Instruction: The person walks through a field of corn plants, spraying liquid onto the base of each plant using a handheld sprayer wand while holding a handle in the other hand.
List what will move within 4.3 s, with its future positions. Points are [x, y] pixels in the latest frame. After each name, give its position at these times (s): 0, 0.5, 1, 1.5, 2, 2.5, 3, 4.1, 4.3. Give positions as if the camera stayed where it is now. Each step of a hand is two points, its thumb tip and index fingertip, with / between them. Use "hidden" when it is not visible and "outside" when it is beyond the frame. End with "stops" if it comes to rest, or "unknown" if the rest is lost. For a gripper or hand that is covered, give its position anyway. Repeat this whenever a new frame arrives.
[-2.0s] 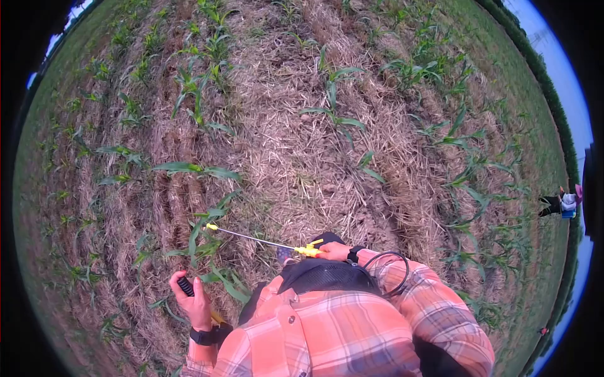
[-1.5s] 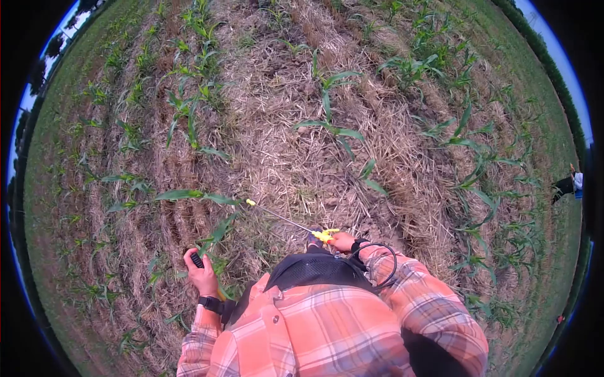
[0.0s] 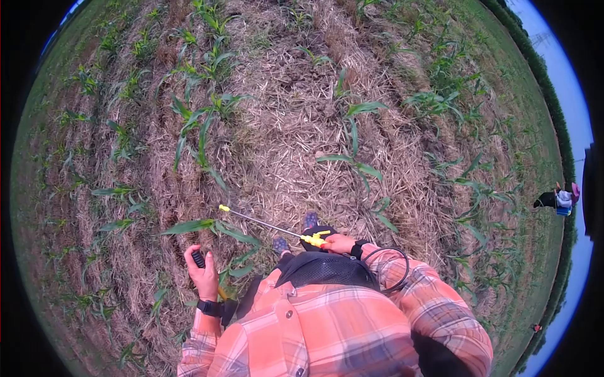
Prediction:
sprayer wand with yellow trigger and nozzle: [281, 230] [319, 179] [386, 158] [331, 141] [254, 144] [300, 113] [351, 85] [287, 62] [314, 63]
yellow pump lever with black grip: [199, 260] [208, 206] [200, 178] [200, 144] [153, 110] [183, 104] [143, 89] [212, 34] [215, 32]
left hand: [207, 255]/[199, 249] [215, 204]/[208, 197] [213, 174]/[201, 164] [207, 141]/[201, 136] [166, 108]/[157, 100] [189, 102]/[185, 97] [154, 86]/[147, 81] [216, 34]/[213, 30] [219, 33]/[217, 29]
right hand: [320, 245]/[327, 250] [341, 203]/[346, 210] [385, 181]/[383, 186] [343, 165]/[345, 174] [297, 153]/[299, 157] [320, 132]/[323, 141] [354, 108]/[352, 113] [308, 71]/[312, 78] [327, 75]/[329, 82]

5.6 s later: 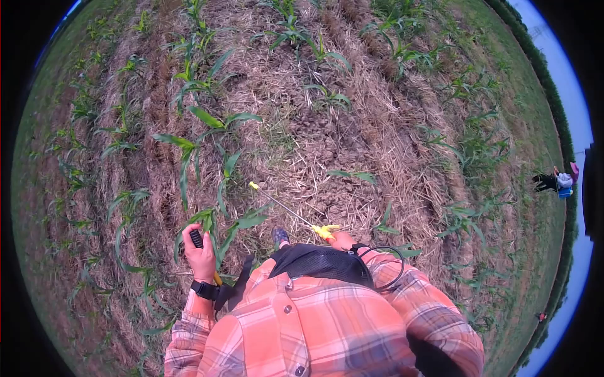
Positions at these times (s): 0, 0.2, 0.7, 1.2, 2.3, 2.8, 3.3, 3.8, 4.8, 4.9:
sprayer wand with yellow trigger and nozzle: [296, 215] [333, 193] [366, 172] [279, 160] [343, 116] [265, 102] [273, 95] [341, 74] [252, 57] [262, 55]
yellow pump lever with black grip: [197, 239] [200, 225] [150, 248] [187, 190] [169, 104] [134, 105] [142, 82] [178, 62] [177, 39] [179, 43]
left hand: [205, 235]/[198, 229] [208, 221]/[202, 215] [162, 241]/[148, 234] [194, 185]/[188, 180] [177, 99]/[173, 97] [138, 92]/[140, 93] [152, 76]/[148, 80] [186, 59]/[181, 60] [184, 38]/[180, 36] [184, 41]/[181, 39]
right hand: [327, 240]/[330, 241] [348, 221]/[352, 226] [368, 201]/[367, 208] [313, 184]/[316, 186] [356, 143]/[360, 149] [294, 119]/[298, 125] [296, 111]/[300, 117] [347, 91]/[346, 98] [275, 64]/[279, 71] [282, 63]/[286, 69]

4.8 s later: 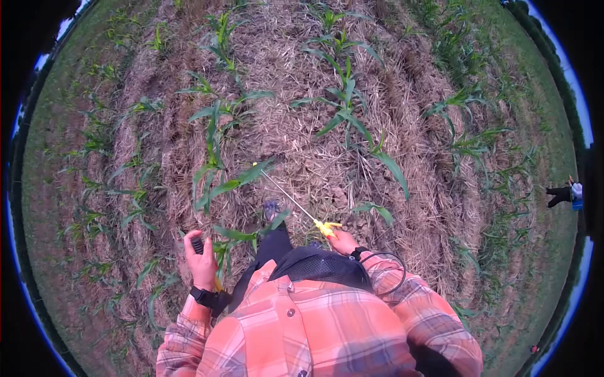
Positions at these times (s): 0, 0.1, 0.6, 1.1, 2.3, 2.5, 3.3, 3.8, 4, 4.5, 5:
sprayer wand with yellow trigger and nozzle: [299, 205] [312, 195] [366, 158] [274, 138] [302, 66] [267, 60] [295, 33] [341, 27] [327, 25] [251, 13] [261, 5]
yellow pump lever with black grip: [198, 246] [199, 230] [185, 177] [109, 169] [172, 52] [172, 51] [190, 17] outside outside outside outside
left hand: [207, 240]/[200, 234] [206, 224]/[200, 219] [189, 173]/[186, 170] [119, 164]/[110, 157] [178, 51]/[176, 47] [178, 50]/[176, 47] [195, 17]/[193, 14] outside outside outside outside
right hand: [328, 236]/[331, 239] [336, 228]/[339, 230] [369, 185]/[374, 193] [301, 161]/[305, 168] [310, 81]/[316, 89] [281, 70]/[288, 76] [303, 41]/[309, 48] [341, 39]/[342, 43] [328, 36]/[329, 41] [269, 12]/[274, 16] [275, 5]/[280, 9]

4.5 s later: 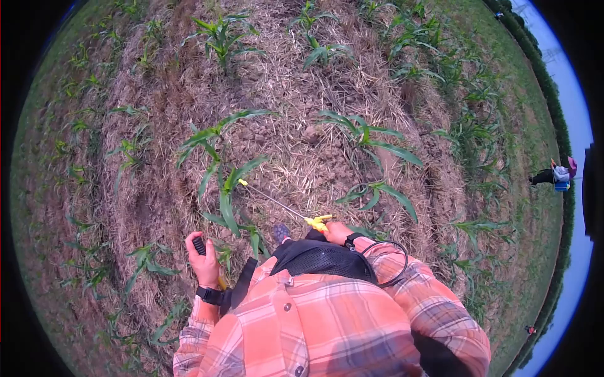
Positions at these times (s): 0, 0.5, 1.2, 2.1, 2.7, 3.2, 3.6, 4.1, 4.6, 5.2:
sprayer wand with yellow trigger and nozzle: [288, 209] [297, 178] [389, 114] [246, 90] [343, 77] [338, 64] [284, 45] [309, 38] [322, 28] [267, 14]
yellow pump lever with black grip: [200, 247] [196, 206] [176, 133] [153, 76] [206, 45] [219, 25] [223, 5] [220, 8] outside outside
left hand: [208, 242]/[201, 236] [204, 201]/[198, 196] [185, 130]/[176, 121] [165, 71]/[159, 70] [212, 44]/[209, 41] [224, 26]/[222, 23] [229, 6]/[225, 3] [225, 9]/[223, 6] outside outside
right hand: [324, 231]/[327, 231] [325, 198]/[330, 200] [397, 141]/[400, 145] [284, 98]/[287, 103] [347, 93]/[350, 99] [345, 75]/[348, 81] [307, 53]/[310, 59] [321, 47]/[323, 51] [330, 38]/[330, 41] [290, 14]/[293, 18]

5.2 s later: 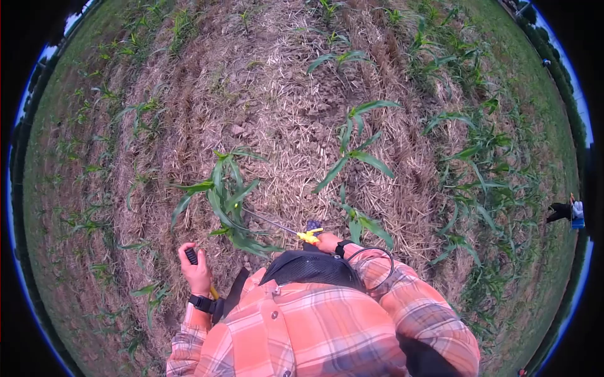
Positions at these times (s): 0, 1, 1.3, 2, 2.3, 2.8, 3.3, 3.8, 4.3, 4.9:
sprayer wand with yellow trigger and nozzle: [281, 226] [321, 151] [266, 143] [316, 101] [360, 102] [294, 80] [264, 55] [334, 33] [325, 24] [253, 21]
yellow pump lever with black grip: [192, 256] [189, 170] [163, 150] [171, 105] [175, 87] [176, 64] [171, 49] [198, 10] [205, 2] [190, 0]
left hand: [200, 251]/[194, 246] [195, 168]/[191, 164] [170, 146]/[165, 142] [179, 103]/[174, 100] [182, 85]/[179, 81] [185, 63]/[181, 61] [179, 48]/[175, 46] [205, 10]/[201, 8] [211, 3]/[208, 1] [197, 0]/outside
right hand: [315, 243]/[319, 242] [333, 177]/[338, 185] [292, 164]/[299, 167] [324, 122]/[329, 129] [361, 127]/[361, 134] [311, 97]/[316, 103] [283, 68]/[284, 73] [336, 49]/[334, 51] [334, 31]/[330, 40] [278, 20]/[274, 28]

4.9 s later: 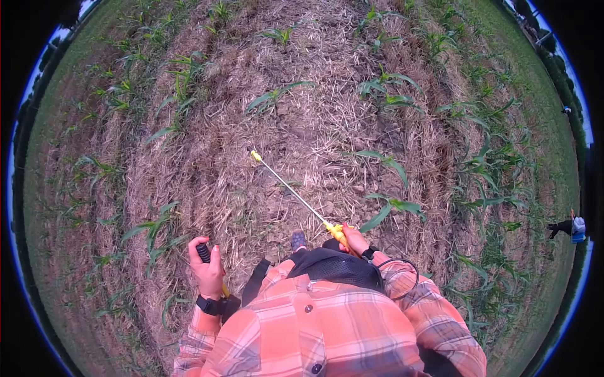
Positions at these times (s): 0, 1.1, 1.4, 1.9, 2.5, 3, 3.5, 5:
sprayer wand with yellow trigger and nozzle: [304, 202] [405, 145] [379, 129] [314, 101] [379, 77] [397, 61] [320, 46] [379, 16]
yellow pump lever with black grip: [204, 254] [241, 135] [237, 103] [225, 79] [284, 23] [268, 13] [254, 5] outside
left hand: [215, 248]/[207, 241] [249, 132]/[245, 125] [249, 102]/[241, 94] [238, 78]/[229, 73] [291, 25]/[286, 21] unknown
right hand: [344, 224]/[337, 232] [417, 169]/[407, 178] [385, 151]/[383, 159] [338, 128]/[340, 129] [389, 99]/[395, 101] [397, 80]/[397, 80] [340, 61]/[343, 63] [377, 24]/[377, 25]

